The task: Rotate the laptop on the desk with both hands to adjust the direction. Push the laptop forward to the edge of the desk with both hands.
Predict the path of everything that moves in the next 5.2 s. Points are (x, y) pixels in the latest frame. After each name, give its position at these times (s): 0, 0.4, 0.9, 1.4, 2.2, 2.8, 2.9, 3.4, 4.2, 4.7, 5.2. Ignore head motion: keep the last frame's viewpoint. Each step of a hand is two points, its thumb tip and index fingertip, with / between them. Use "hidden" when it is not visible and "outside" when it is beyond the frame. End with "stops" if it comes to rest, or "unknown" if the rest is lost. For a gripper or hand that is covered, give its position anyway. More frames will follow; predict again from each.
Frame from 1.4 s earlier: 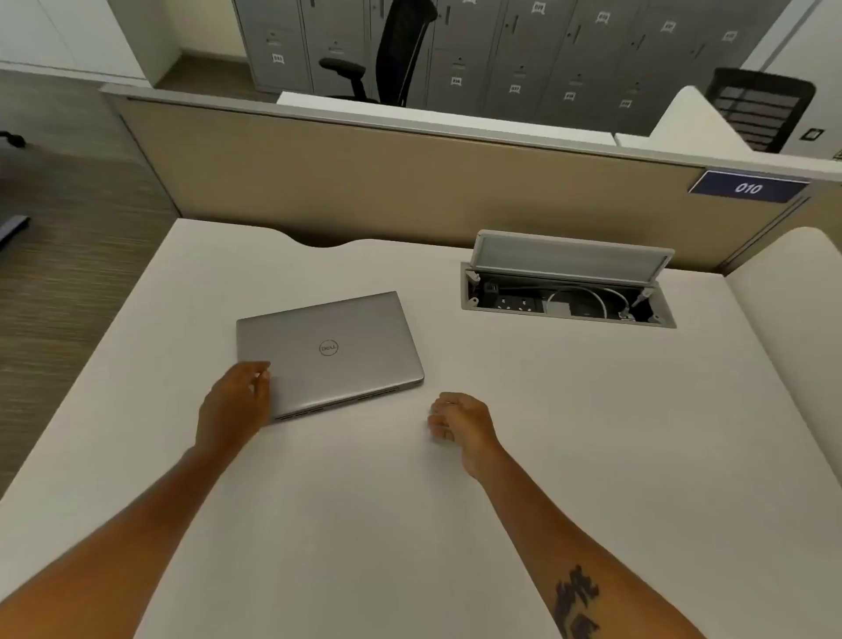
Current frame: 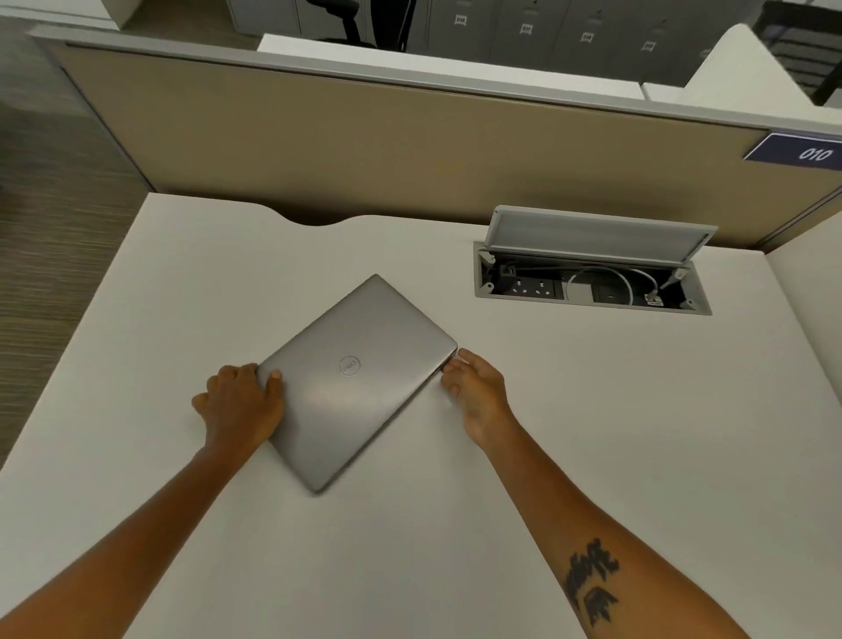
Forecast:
silver Dell laptop: (350, 369) (367, 394) (367, 394) (381, 397) (413, 393) (416, 394) (415, 394) (424, 389) (461, 366) (463, 359) (464, 359)
left hand: (271, 377)/(255, 381) (293, 439)/(274, 438) (326, 373)/(317, 381) (316, 366)/(314, 407) (326, 379)/(339, 413) (347, 330)/(346, 335) (356, 325)/(353, 327) (349, 340)/(350, 332) (370, 361)/(372, 351) stops
right hand: (444, 379)/(449, 357) (438, 374)/(441, 342) (413, 449)/(421, 416) (441, 432)/(427, 405) (466, 384)/(465, 374) (483, 460)/(485, 453) (472, 463)/(478, 452) (502, 425)/(498, 425) (551, 349)/(547, 355) stops

